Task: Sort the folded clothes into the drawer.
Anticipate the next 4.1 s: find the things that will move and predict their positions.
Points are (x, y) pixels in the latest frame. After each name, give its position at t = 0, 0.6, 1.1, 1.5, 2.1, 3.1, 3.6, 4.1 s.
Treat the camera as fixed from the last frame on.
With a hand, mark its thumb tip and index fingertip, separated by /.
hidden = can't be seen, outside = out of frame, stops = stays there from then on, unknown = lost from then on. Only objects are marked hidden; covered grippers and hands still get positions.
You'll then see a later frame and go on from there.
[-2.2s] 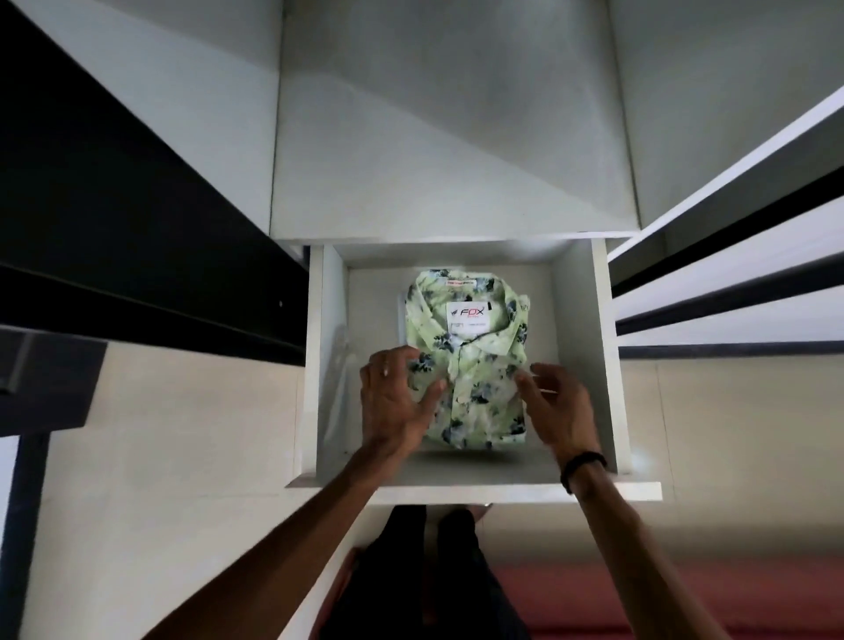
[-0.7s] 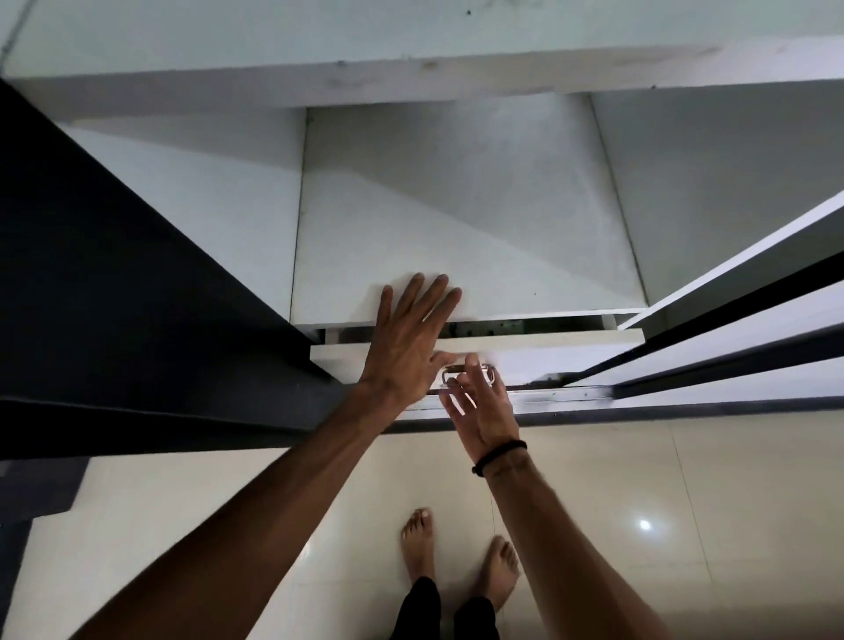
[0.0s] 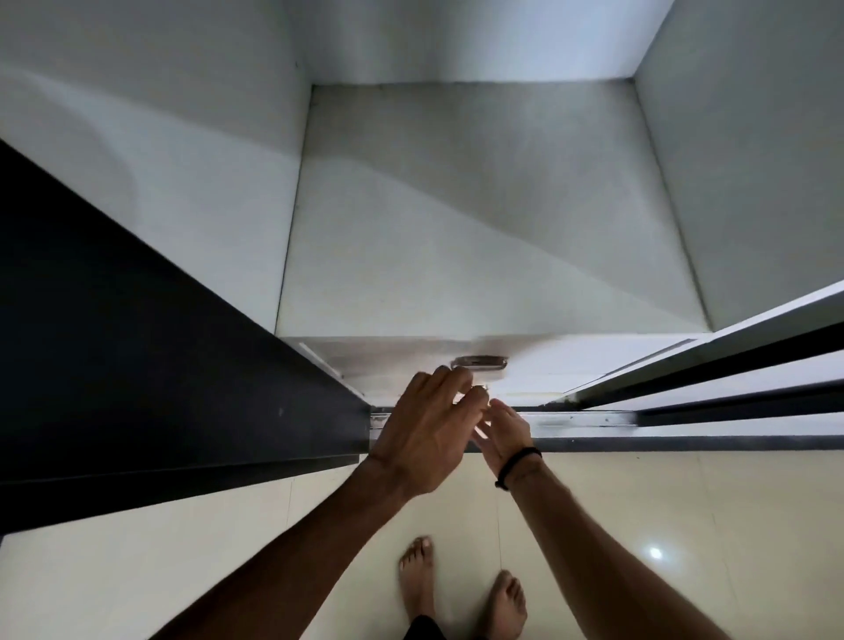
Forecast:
white drawer with metal handle: (475, 391) (475, 391) (473, 396) (479, 438) (478, 486) stops
left hand: (470, 416)/(479, 398) (447, 433)/(466, 396) (453, 445)/(466, 401) (464, 558)/(459, 506) outside/(494, 613) outside outside outside
right hand: (477, 422)/(479, 406) (471, 400)/(475, 399) (488, 387)/(479, 407) (491, 485)/(483, 507) (500, 594)/(499, 610) outside outside outside

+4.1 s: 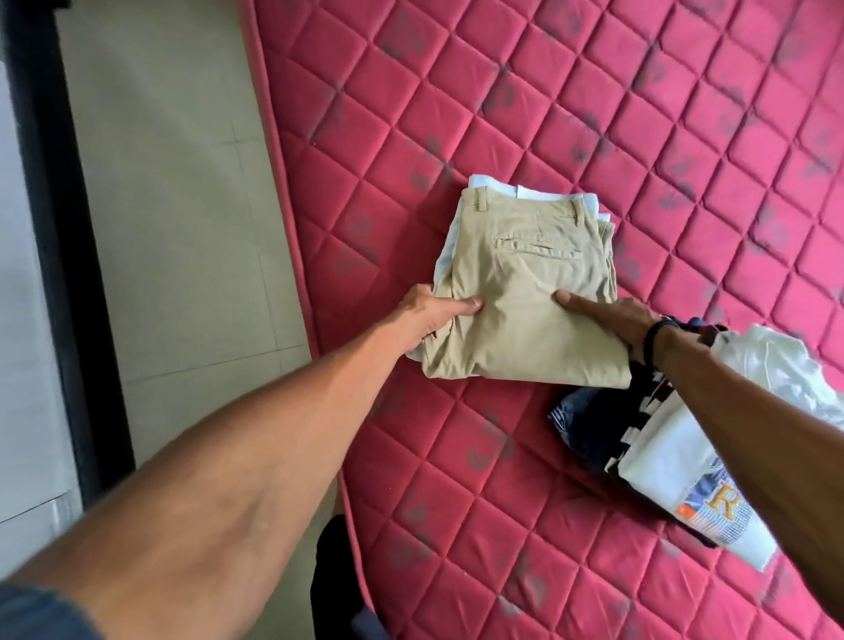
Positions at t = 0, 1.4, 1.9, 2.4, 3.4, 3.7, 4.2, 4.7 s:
folded khaki and pale trousers stack: (527, 284) outside outside outside outside outside hidden hidden
left hand: (486, 304)/(437, 297) outside outside outside outside outside outside outside
right hand: (561, 299)/(581, 319) outside outside outside outside outside outside outside

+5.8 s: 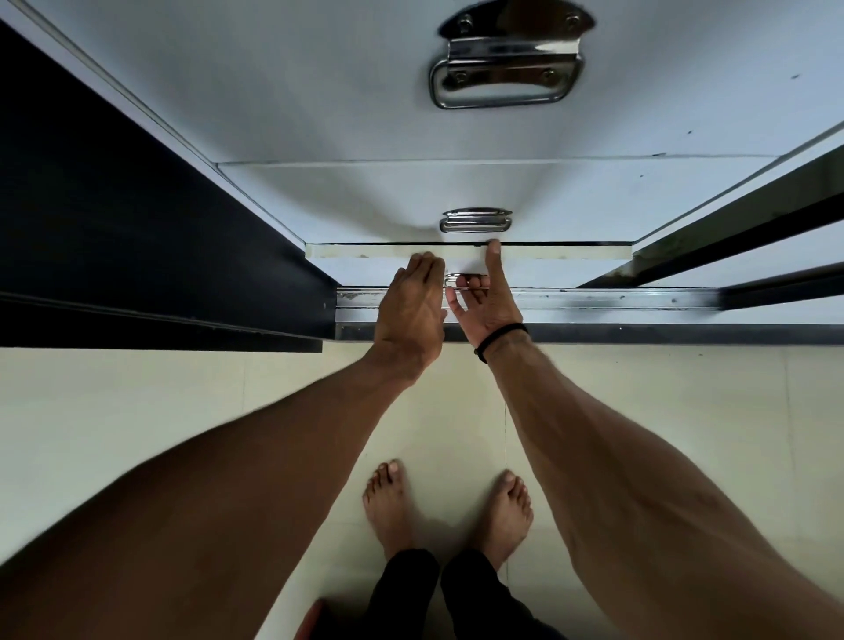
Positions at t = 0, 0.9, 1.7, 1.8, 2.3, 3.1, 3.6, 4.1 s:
white drawer with metal handle: (467, 267) (467, 344) stops
left hand: (439, 316)/(435, 267) (435, 504)/(433, 440) (682, 515)/(647, 434) (788, 554)/(747, 472) outside outside outside outside
right hand: (487, 243)/(474, 277) (474, 431)/(476, 437) (726, 507)/(709, 516) (832, 549)/(802, 555) outside outside outside outside

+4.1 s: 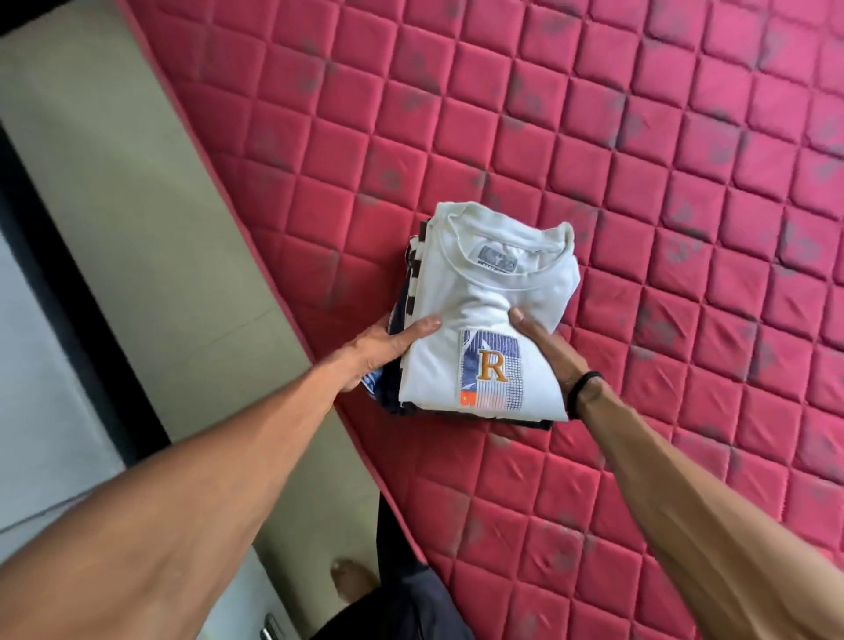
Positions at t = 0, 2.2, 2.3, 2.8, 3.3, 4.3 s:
folded stack topped by white R T-shirt: (483, 317) outside outside outside outside hidden
left hand: (440, 319)/(410, 315) outside outside outside outside outside
right hand: (508, 317)/(497, 322) outside outside outside/(185, 639) outside/(272, 617) outside

